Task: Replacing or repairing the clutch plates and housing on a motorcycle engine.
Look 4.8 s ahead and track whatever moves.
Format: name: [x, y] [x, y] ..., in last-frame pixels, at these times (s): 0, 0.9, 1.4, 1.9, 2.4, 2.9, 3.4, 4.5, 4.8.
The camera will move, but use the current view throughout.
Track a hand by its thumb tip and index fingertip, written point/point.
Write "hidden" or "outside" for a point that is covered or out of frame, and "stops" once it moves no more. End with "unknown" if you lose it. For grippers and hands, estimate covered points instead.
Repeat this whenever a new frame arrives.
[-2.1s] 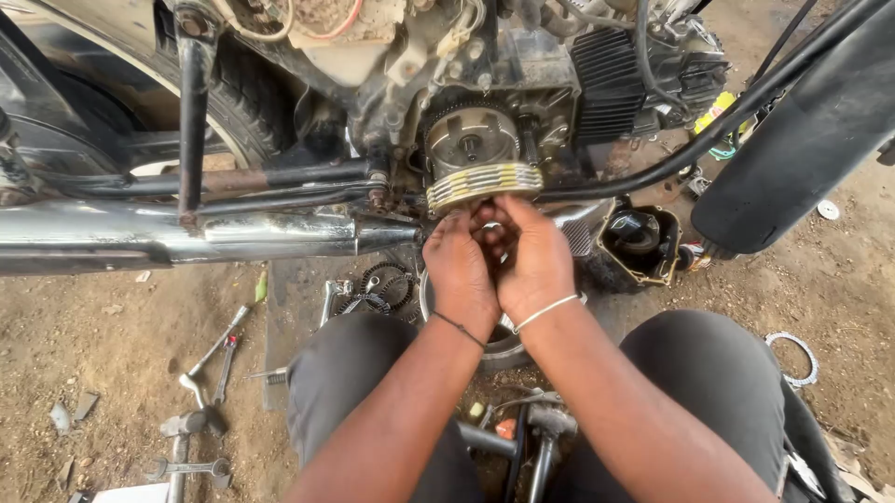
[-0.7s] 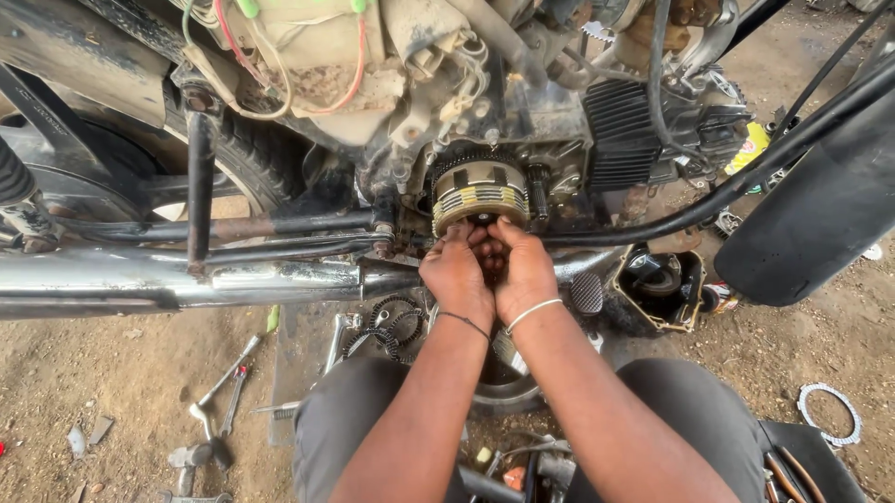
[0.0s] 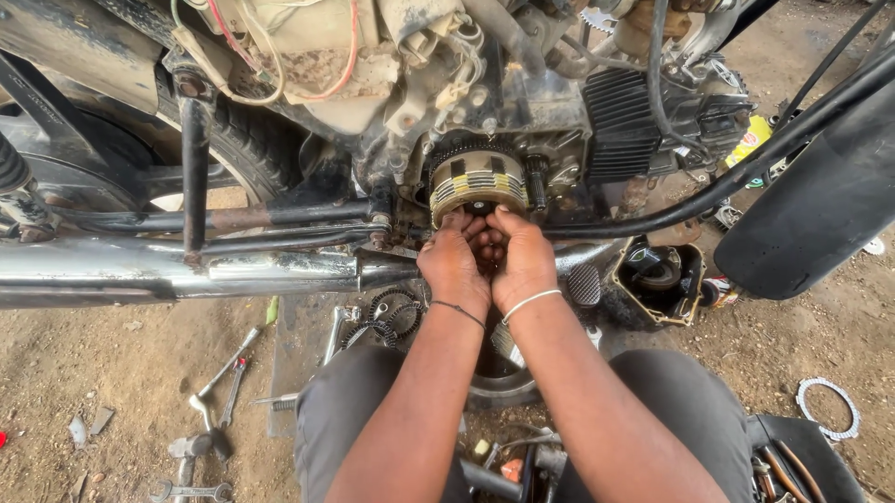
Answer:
clutch plate pack with hub: [478, 194] [475, 192] [471, 193] [464, 197] [465, 203] [476, 196] [472, 193] [466, 198] [461, 198]
left hand: [454, 208]/[470, 218] [451, 205]/[465, 213] [455, 206]/[462, 216] [454, 205]/[460, 218] [450, 211]/[460, 222] [450, 211]/[465, 217] [452, 212]/[467, 219] [447, 213]/[458, 220] [441, 213]/[452, 220]
right hand: [500, 208]/[492, 218] [498, 204]/[490, 213] [495, 212]/[487, 219] [485, 220]/[481, 220] [486, 219]/[482, 222] [495, 207]/[493, 213] stops

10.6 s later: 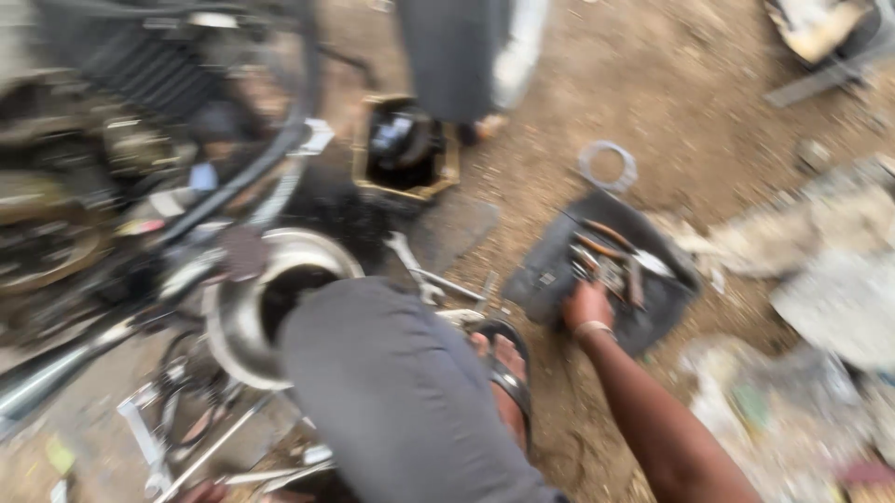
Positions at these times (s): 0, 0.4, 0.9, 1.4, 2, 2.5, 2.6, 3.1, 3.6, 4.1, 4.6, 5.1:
small metal hand tool: hidden [294, 490] [51, 310] hidden hidden hidden hidden hidden hidden hidden hidden hidden
right hand: [575, 299]/[581, 294] [584, 301]/[593, 303] [65, 331]/[66, 300] outside [15, 296]/[6, 290] [15, 289]/outside [19, 285]/outside [5, 286]/outside [21, 282]/outside [18, 278]/outside [30, 285]/[4, 279] [52, 259]/[18, 251]

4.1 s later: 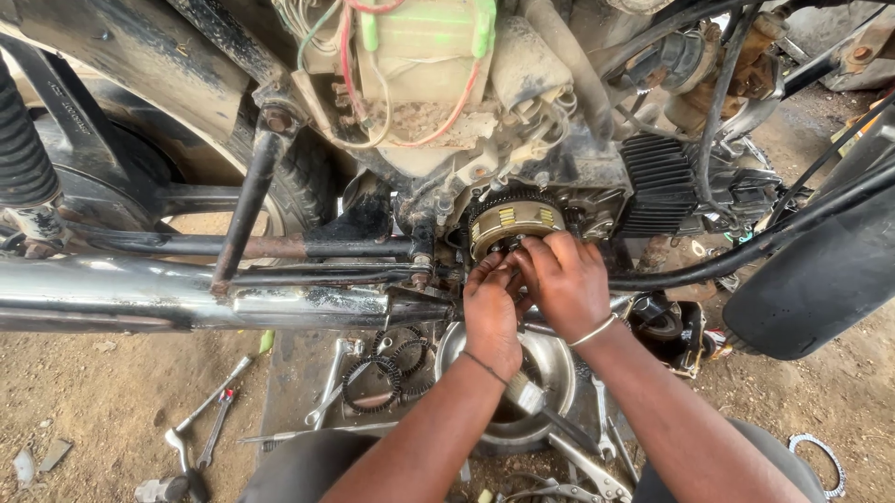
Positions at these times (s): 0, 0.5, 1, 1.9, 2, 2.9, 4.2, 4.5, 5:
left hand: [504, 268]/[505, 255] [502, 274]/[507, 259] [501, 245]/[497, 249] [510, 222]/[519, 241] [512, 221]/[519, 241] [502, 232]/[510, 247] [499, 244]/[502, 237] stops
right hand: [518, 259]/[525, 241] [524, 268]/[526, 259] [524, 257]/[519, 243] [536, 240]/[529, 228] unknown

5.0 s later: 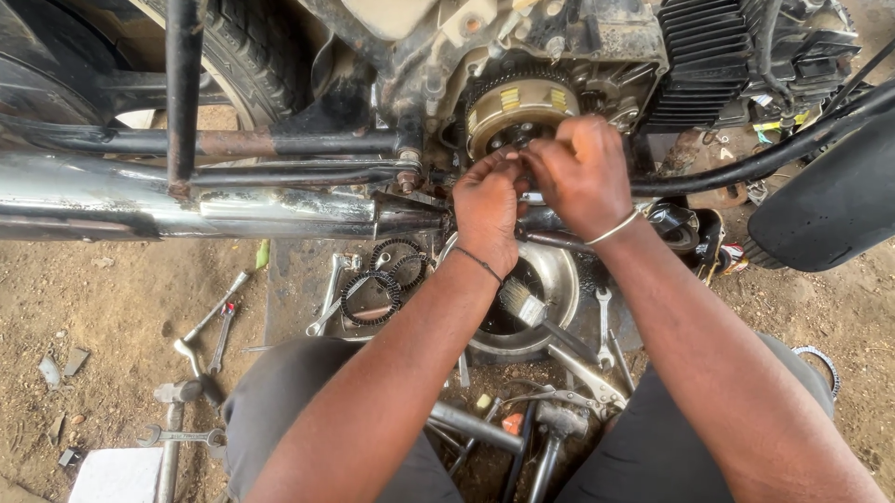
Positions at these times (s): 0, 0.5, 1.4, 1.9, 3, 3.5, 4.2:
left hand: [515, 160]/[520, 153] [515, 164]/[521, 153] [515, 164]/[519, 151] [515, 163]/[520, 152] [515, 164]/[521, 171] stops
right hand: [525, 155]/[539, 149] [529, 164]/[542, 161] [530, 163]/[542, 154] [531, 166]/[545, 160] [530, 181]/[542, 162] [531, 176]/[551, 169] [530, 173]/[547, 164]

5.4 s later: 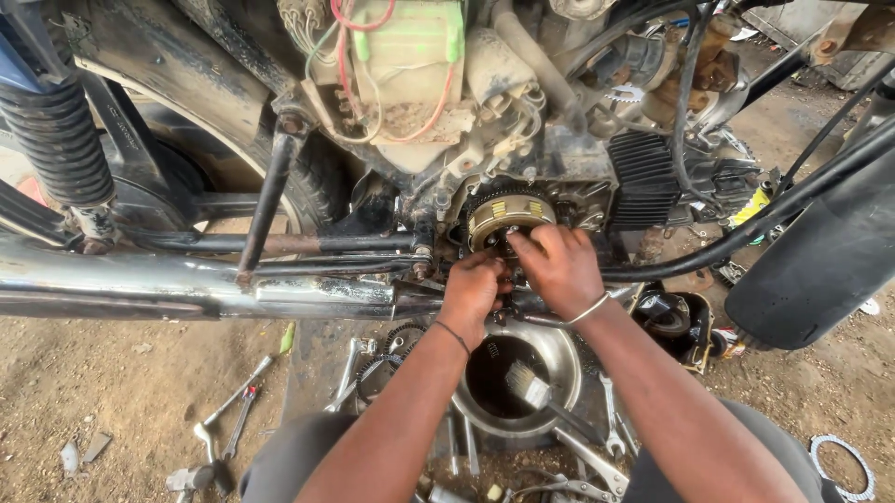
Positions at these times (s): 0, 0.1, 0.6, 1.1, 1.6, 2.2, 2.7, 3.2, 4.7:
heavy steel-handled hammer: outside outside outside outside outside outside outside [566, 482] [798, 382]
steel punch: [470, 447] [470, 447] [470, 447] [470, 447] [470, 447] [470, 447] [470, 447] [467, 412] [540, 417]
small metal hand tool: hidden hidden hidden hidden hidden [515, 298] [545, 370] hidden hidden
left hand: [500, 262]/[505, 256] [503, 266]/[505, 251] [502, 265]/[504, 250] [500, 260]/[514, 254] [505, 248]/[511, 256] [514, 251]/[516, 262] [559, 379]/[527, 381] [473, 437]/[463, 437] [514, 437]/[502, 462]
right hand: [522, 253]/[513, 236] [525, 256]/[507, 236] [501, 241]/[516, 243] [501, 238]/[518, 238] [502, 238]/[516, 239] [510, 322]/[516, 296] outside [550, 492]/[566, 500] [770, 376]/[792, 355]

